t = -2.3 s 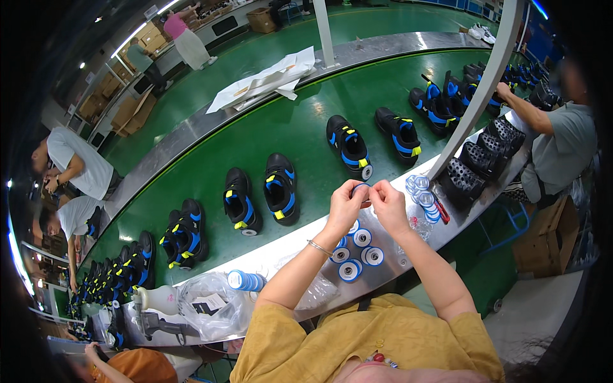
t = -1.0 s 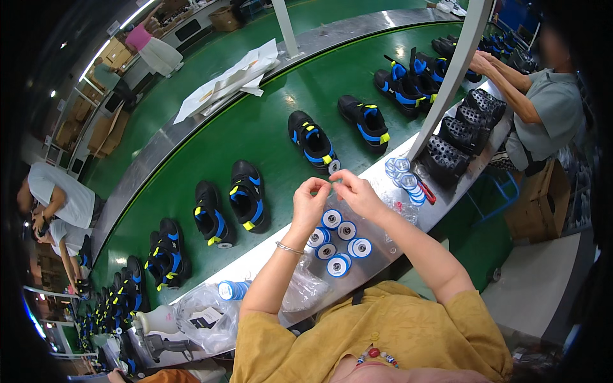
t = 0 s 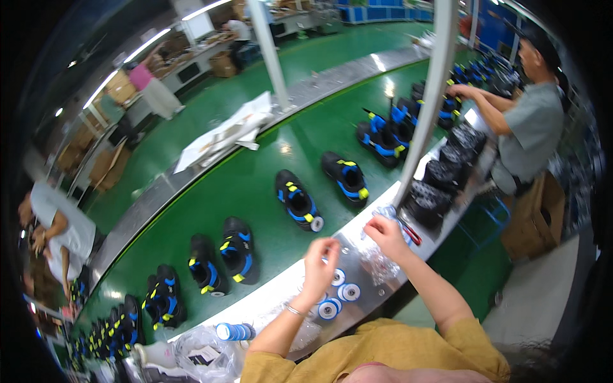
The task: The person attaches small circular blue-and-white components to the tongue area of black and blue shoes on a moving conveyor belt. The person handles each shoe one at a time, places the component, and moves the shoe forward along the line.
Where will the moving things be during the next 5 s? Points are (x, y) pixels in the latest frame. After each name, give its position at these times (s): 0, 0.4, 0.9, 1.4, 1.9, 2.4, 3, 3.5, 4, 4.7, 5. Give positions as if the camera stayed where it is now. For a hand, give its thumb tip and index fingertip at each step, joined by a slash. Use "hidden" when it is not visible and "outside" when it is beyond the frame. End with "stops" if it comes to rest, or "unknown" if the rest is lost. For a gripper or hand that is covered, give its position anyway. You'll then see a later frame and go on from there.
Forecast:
left hand: (337, 247)/(336, 242) (359, 295)/(361, 290) (393, 284)/(396, 272) (445, 263)/(446, 258) (513, 229)/(514, 226) unknown
right hand: (364, 229)/(365, 230) (378, 259)/(379, 259) (389, 288)/(392, 284) (431, 285)/(432, 285) (495, 243)/(494, 238) (570, 286)/(568, 286) unknown

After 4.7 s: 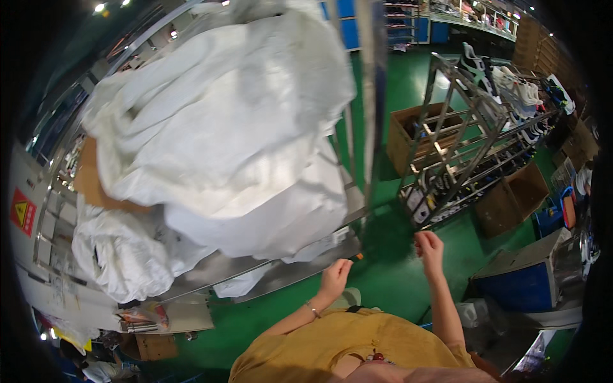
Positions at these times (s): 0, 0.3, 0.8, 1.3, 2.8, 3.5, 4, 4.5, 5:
steel shelf cart loaded with white sacks: (235, 191) (235, 191) (225, 189) (225, 203) (221, 198) (208, 209) (206, 212) (197, 214) (196, 213)
left hand: (350, 263)/(350, 263) (384, 214)/(370, 199) (369, 162)/(366, 170) (351, 174)/(357, 175) (339, 187)/(332, 191) (288, 248)/(289, 256) (279, 228)/(277, 239) (280, 219)/(282, 234) (293, 192)/(286, 206)
right hand: (420, 235)/(416, 238) (410, 177)/(407, 180) (325, 63)/(317, 55) (305, 79)/(298, 79) (293, 113)/(297, 119) (255, 158)/(266, 161) (242, 151)/(258, 152) (244, 143)/(257, 148) (244, 134)/(253, 139)

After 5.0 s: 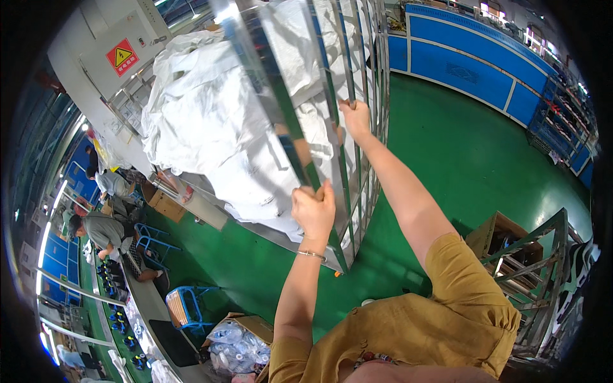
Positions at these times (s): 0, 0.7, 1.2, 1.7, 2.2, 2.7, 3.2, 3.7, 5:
steel shelf cart loaded with white sacks: (278, 139) (308, 147) (308, 147) (308, 147) (180, 159) (149, 165) (147, 176) (213, 170) (232, 153)
left hand: (328, 183)/(309, 190) (318, 317)/(316, 323) (271, 315)/(273, 320) (226, 316)/(230, 320) (206, 303)/(209, 307) (167, 252)/(168, 255) (169, 251)/(171, 254) (191, 274)/(193, 278) (179, 168)/(174, 160)
right hand: (338, 101)/(345, 112) (400, 173)/(398, 172) (307, 266)/(308, 268) (160, 181)/(162, 178) (132, 111)/(142, 104) (139, 101)/(149, 98) (145, 111)/(153, 106) (245, 172)/(252, 173) (245, 164)/(250, 157)

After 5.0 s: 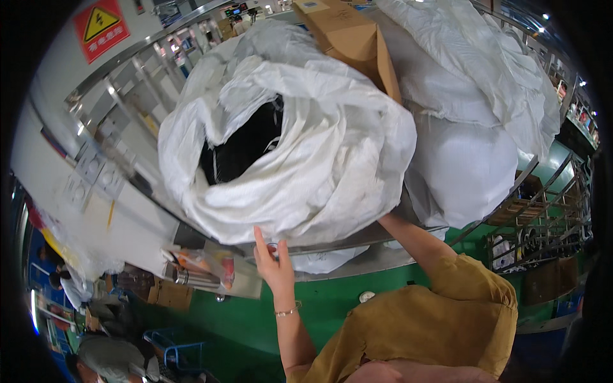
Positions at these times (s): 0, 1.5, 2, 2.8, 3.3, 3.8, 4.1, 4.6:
round blue-and-white hang tag: (272, 250) hidden (328, 368) (311, 361) (293, 360) (301, 368) (307, 374) outside
steel shelf cart loaded with white sacks: (335, 191) (359, 212) stops
brown cardboard shoe box: (352, 43) (364, 49) (386, 60) (432, 202) (397, 194) (383, 195) (383, 205) (383, 205)
left hand: (281, 244)/(258, 232) (321, 372)/(321, 374) (312, 363)/(311, 364) (304, 348)/(303, 349) (289, 351)/(290, 352) (303, 374)/(304, 375) outside outside/(298, 382)
right hand: (359, 202)/(361, 191) (340, 28)/(351, 4) (388, 37)/(402, 11) (441, 241)/(462, 205) (388, 199)/(402, 174) (381, 156)/(394, 144) (355, 276)/(353, 273) (314, 380)/outside

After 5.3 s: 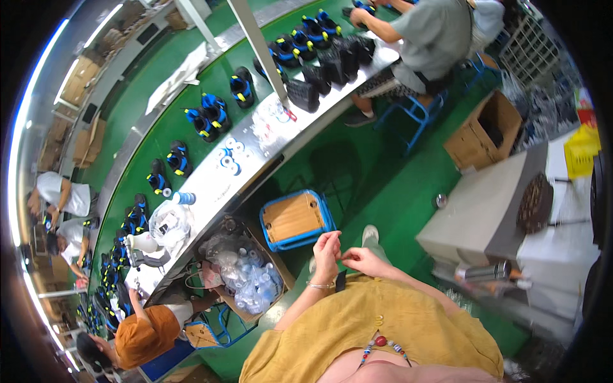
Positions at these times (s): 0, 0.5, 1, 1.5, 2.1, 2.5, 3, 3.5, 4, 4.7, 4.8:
left hand: (335, 234)/(339, 233) (322, 202)/(325, 201) (323, 145)/(325, 145) (307, 125)/(307, 124) (222, 133)/(224, 131) (206, 141)/(200, 136) (218, 138)/(213, 138) (213, 134)/(211, 134) (227, 127)/(225, 127) (211, 129)/(210, 129) (202, 133)/(203, 133)
right hand: (345, 264)/(343, 261) (349, 219)/(349, 219) (349, 156)/(348, 156) (330, 137)/(329, 137) (237, 153)/(236, 154) (216, 135)/(218, 136) (233, 135)/(234, 137) (234, 143)/(235, 145) (213, 131)/(214, 131) (211, 123)/(212, 124) (209, 128)/(210, 129)

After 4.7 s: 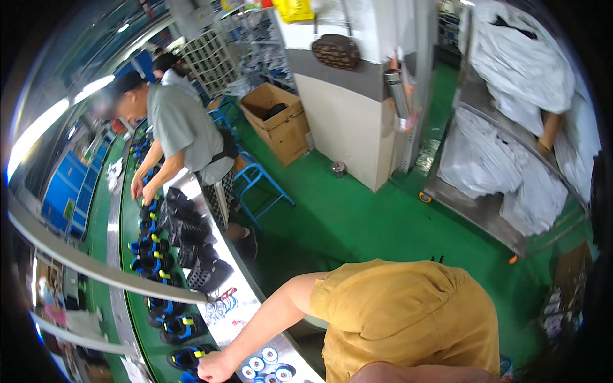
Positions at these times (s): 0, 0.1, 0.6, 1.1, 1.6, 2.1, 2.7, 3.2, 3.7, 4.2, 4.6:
right hand: (212, 378)/(214, 378) (216, 382)/(218, 381) (216, 375)/(218, 374) (224, 381)/(226, 380) outside outside outside outside outside outside outside

